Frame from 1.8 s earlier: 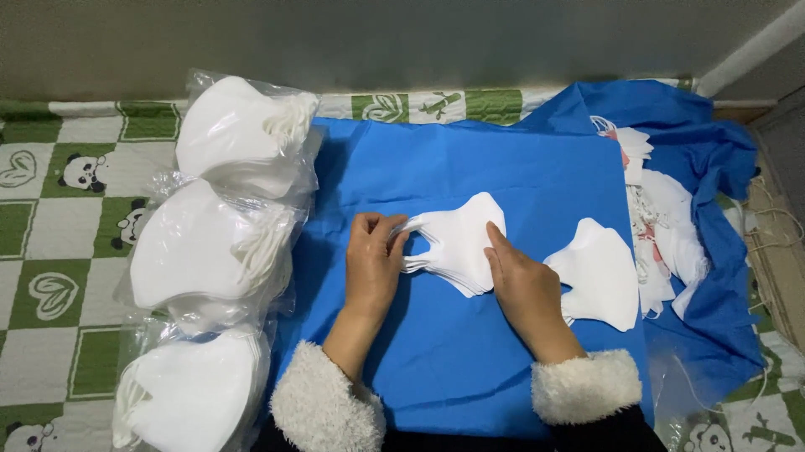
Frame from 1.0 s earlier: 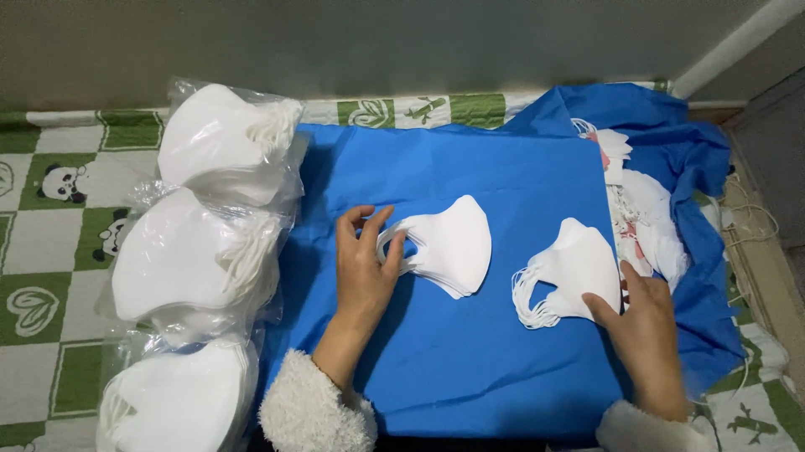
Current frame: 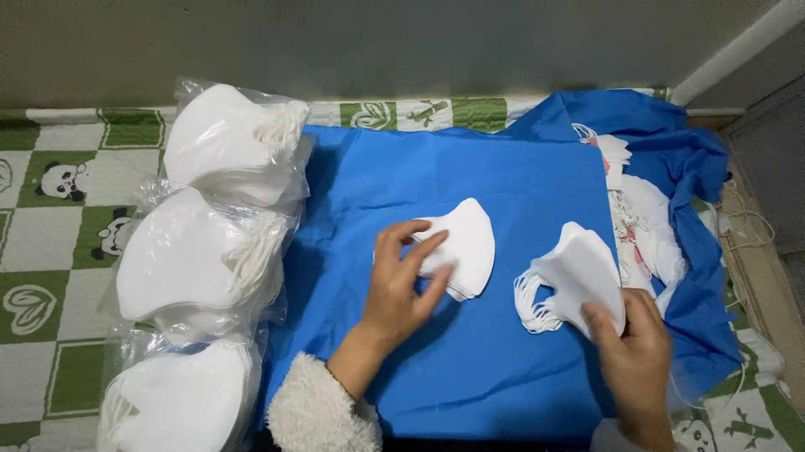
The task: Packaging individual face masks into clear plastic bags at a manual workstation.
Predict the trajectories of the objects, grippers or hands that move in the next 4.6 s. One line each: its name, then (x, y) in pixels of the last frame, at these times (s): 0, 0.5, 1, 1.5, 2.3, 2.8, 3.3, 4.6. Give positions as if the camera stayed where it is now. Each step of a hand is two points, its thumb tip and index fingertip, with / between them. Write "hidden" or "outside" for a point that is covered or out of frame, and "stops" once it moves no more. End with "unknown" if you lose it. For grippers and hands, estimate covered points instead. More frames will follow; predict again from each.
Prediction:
white face mask: (584, 279) (507, 273) (455, 242) (453, 243) (456, 246) (456, 246) (456, 246) hidden
white face mask: hidden (582, 271) (582, 271) (582, 271) (582, 271) (583, 271) (580, 273) (451, 242)
left hand: (450, 271)/(446, 233) (431, 262)/(438, 251) (398, 236)/(402, 224) (397, 235)/(401, 221) (401, 243)/(394, 211) (403, 244)/(403, 211) (420, 249)/(416, 216) (399, 240)/(403, 224)
right hand: (589, 311)/(604, 294) (528, 295)/(540, 257) (479, 255)/(491, 223) (482, 251)/(488, 227) (591, 280)/(610, 255) (591, 293)/(619, 262) (604, 293)/(616, 270) (486, 248)/(488, 223)

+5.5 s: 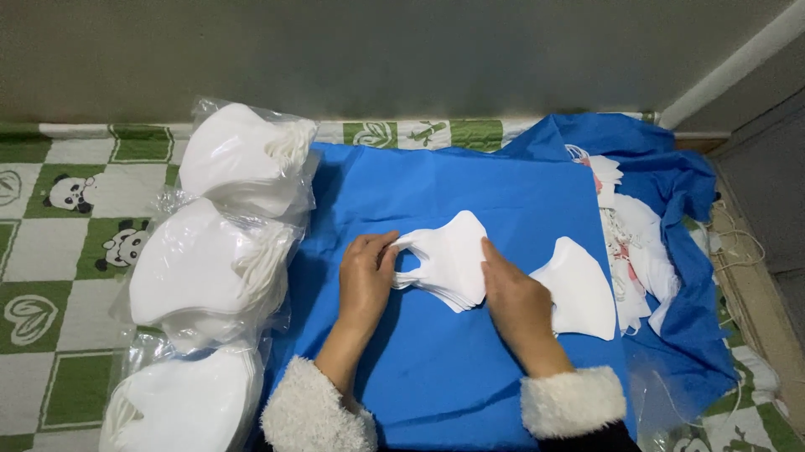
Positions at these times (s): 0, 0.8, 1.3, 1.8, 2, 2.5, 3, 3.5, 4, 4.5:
white face mask: (452, 256) (443, 242) (443, 242) (443, 242) hidden hidden hidden hidden hidden hidden
white face mask: (580, 286) (572, 281) (579, 286) (492, 268) (466, 251) (454, 254) (462, 254) stops
white face mask: hidden hidden hidden (567, 277) (567, 277) (567, 277) (567, 277) (578, 282) (581, 286) (579, 301)
left hand: (395, 249)/(396, 232) (403, 245)/(393, 218) (439, 267)/(439, 239) (422, 261)/(426, 238) (402, 247)/(403, 230) (396, 253)/(397, 234) (400, 257)/(396, 229) (408, 249)/(401, 224) (433, 267)/(435, 241) (469, 305)/(465, 244)
right hand: (491, 265)/(489, 239) (581, 306)/(613, 267) (588, 315)/(616, 262) (520, 287)/(517, 256) (493, 261)/(497, 232) (478, 264)/(481, 238) (569, 279)/(582, 255) (591, 313)/(610, 284) (615, 312)/(622, 283) (631, 332)/(637, 318)

